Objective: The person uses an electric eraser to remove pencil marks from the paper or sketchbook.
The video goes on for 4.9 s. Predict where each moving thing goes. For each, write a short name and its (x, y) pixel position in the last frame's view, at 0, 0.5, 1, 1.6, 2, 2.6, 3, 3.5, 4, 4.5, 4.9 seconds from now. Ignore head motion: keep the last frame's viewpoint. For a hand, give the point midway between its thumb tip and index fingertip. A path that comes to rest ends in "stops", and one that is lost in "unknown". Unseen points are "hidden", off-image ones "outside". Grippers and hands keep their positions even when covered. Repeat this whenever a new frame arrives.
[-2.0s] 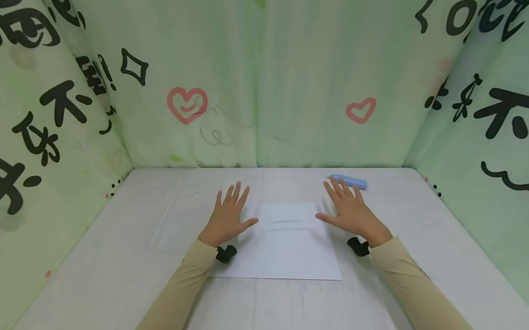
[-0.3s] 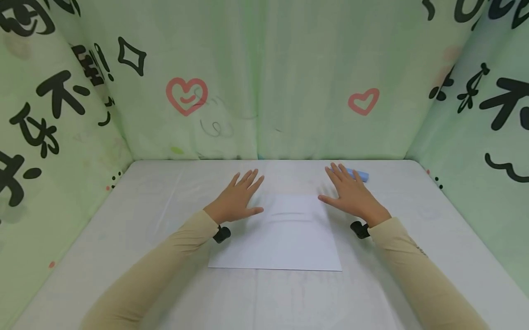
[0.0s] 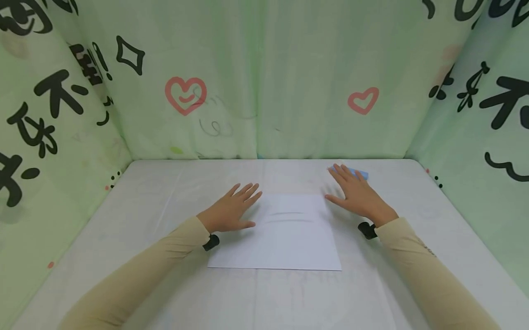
light blue electric eraser: (355, 172) (355, 172) (355, 172) (343, 170) (343, 171) (337, 170) (333, 177) (328, 185) (328, 185) (329, 187) (324, 186)
left hand: (266, 207) (256, 221) (255, 226) (256, 229) (258, 230) (255, 235) (255, 236) (257, 230) unknown
right hand: (333, 182) (348, 182) (354, 175) (352, 172) (356, 175) (350, 173) (342, 181) (338, 187) (340, 188) stops

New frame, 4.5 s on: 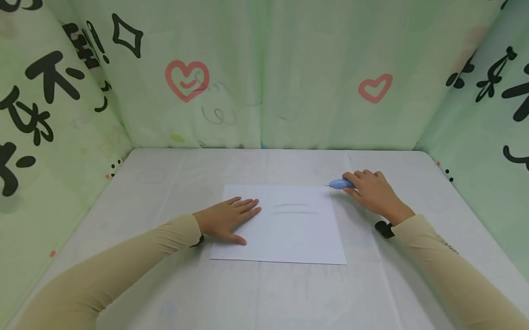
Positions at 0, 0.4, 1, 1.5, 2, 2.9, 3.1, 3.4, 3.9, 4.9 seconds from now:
light blue electric eraser: (342, 184) (338, 184) (333, 191) (327, 194) (325, 193) (324, 193) (324, 194) (324, 193) (327, 192) (325, 189)
right hand: (350, 184) (346, 185) (342, 193) (337, 195) (335, 195) (336, 191) (337, 192) (337, 191) (337, 194) (334, 190)

